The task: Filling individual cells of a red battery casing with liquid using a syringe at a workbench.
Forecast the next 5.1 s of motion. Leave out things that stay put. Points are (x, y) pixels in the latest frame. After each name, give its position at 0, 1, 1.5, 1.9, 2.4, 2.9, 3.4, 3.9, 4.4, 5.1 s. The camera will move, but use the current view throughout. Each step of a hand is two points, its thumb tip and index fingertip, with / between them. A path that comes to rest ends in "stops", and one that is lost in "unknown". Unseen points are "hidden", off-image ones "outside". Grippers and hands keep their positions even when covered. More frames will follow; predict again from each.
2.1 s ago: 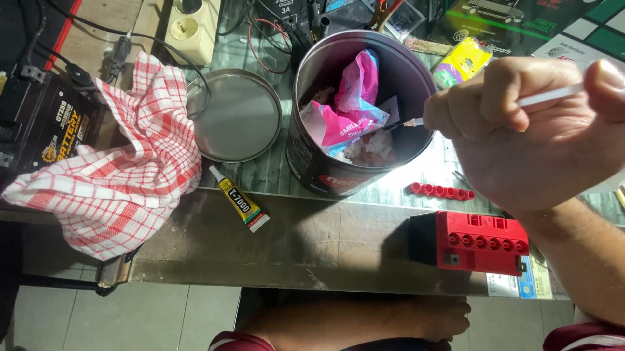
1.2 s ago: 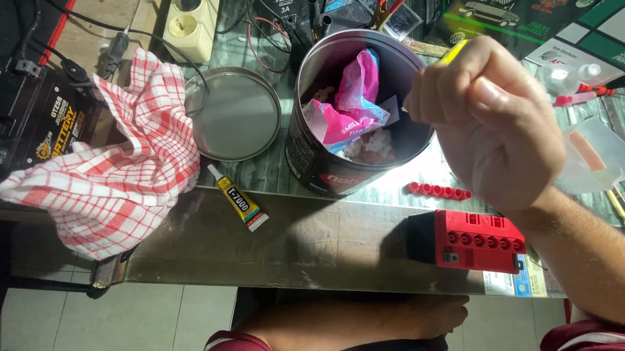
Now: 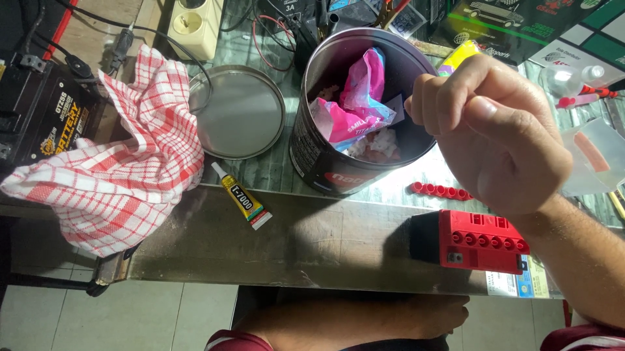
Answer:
thin clear plastic syringe: (444, 103) (469, 107) (453, 111) (453, 111) (448, 108) (448, 108) (468, 113) (446, 115) (445, 118) (458, 117)
left hand: (443, 342)/(451, 330) (443, 339)/(452, 326) (459, 327)/(460, 325) (453, 331)/(458, 323) (444, 334)/(451, 325) (459, 326)/(459, 328) (448, 332)/(452, 327) (443, 335)/(451, 326) stops
right hand: (478, 107)/(450, 124) (510, 98)/(468, 112) (496, 106)/(456, 133) (498, 100)/(452, 135) (501, 91)/(459, 135) (489, 108)/(464, 129) (506, 115)/(461, 125) (474, 117)/(440, 130) (467, 125)/(436, 141) (498, 117)/(460, 146)

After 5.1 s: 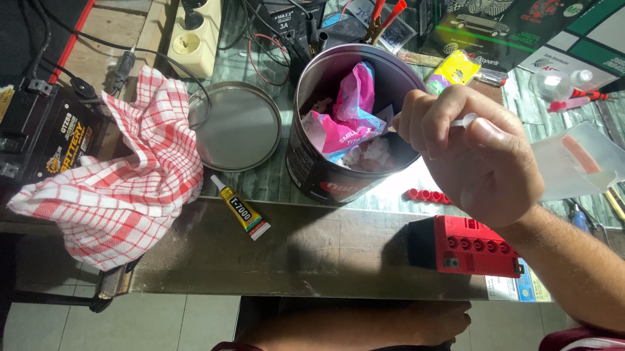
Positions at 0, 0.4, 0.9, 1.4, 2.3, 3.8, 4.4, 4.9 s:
thin clear plastic syringe: (436, 125) (424, 121) (435, 120) (423, 119) (443, 120) (423, 125) (513, 105) outside
left hand: (446, 339)/(456, 329) (444, 344)/(454, 332) (444, 332)/(448, 326) (443, 339)/(455, 329) (447, 341)/(457, 331) (447, 345)/(457, 334) (450, 344)/(450, 335) outside/(448, 350)
right hand: (471, 124)/(440, 152) (454, 121)/(427, 133) (484, 118)/(437, 145) (456, 118)/(431, 134) (489, 113)/(442, 137) (449, 127)/(417, 124) (558, 124)/(535, 105) outside

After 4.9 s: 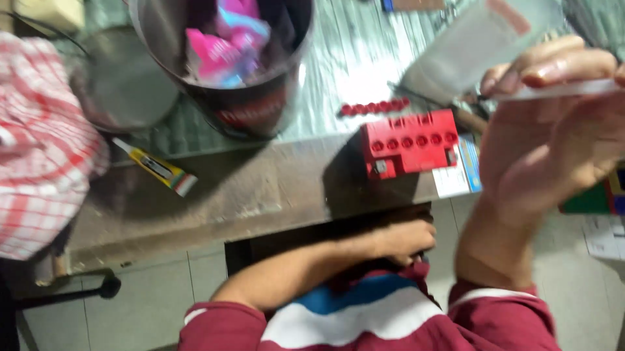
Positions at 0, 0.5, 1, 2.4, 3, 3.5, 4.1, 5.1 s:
thin clear plastic syringe: (552, 92) (477, 123) (482, 124) (458, 144) (474, 135) (470, 136) (473, 127) (500, 105)
left hand: (415, 259)/(419, 251) (431, 271)/(438, 266) (427, 273)/(434, 267) (441, 276)/(445, 258) (484, 185)/(540, 171) (485, 108)/(495, 117) (497, 80)/(499, 101) (541, 55)/(519, 83)
right hand: (506, 85)/(514, 44) (495, 111)/(508, 80) (511, 119)/(512, 93) (464, 138)/(464, 122) (511, 167)/(461, 114) (475, 122)/(458, 119) (476, 128)/(482, 118) (474, 126)/(465, 101)

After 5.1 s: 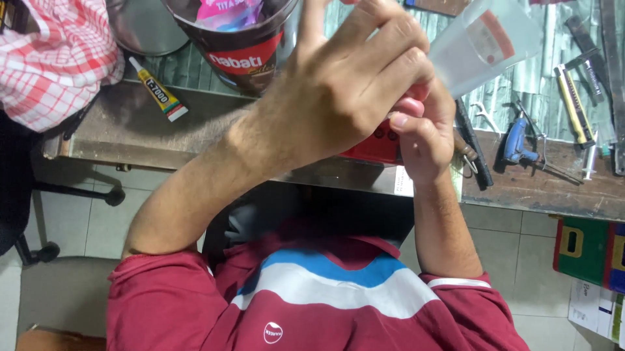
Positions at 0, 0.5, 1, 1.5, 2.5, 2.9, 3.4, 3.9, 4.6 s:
thin clear plastic syringe: (405, 99) (405, 99) (394, 112) (395, 116) (408, 113) (402, 112) (410, 118) (405, 111) (411, 92)
left hand: (413, 54)/(402, 77) (411, 47)/(411, 75) (406, 95)/(403, 96) (415, 89)/(412, 103) (425, 92)/(426, 96) (421, 96)/(414, 93) (425, 100)/(422, 92) (434, 90)/(422, 87) (410, 61)/(435, 13)
right hand: (397, 118)/(398, 94) (400, 123)/(398, 108) (399, 116)/(411, 107) (399, 123)/(412, 104) (403, 121)/(418, 98) (394, 122)/(415, 106) (399, 124)/(417, 114) (398, 119)/(413, 110) (396, 115)/(407, 102)

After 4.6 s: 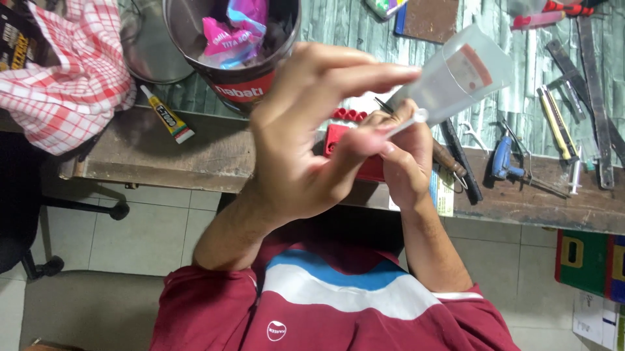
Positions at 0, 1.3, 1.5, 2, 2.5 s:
thin clear plastic syringe: (391, 132) outside (94, 8) (106, 2) (122, 12)
left hand: (378, 125)/(402, 79) outside/(101, 32) outside/(117, 32) outside/(135, 30) outside/(142, 31)
right hand: (383, 146)/(393, 133) (467, 164)/(476, 135) (472, 163)/(476, 137) (462, 150)/(464, 131) (453, 145)/(457, 133)

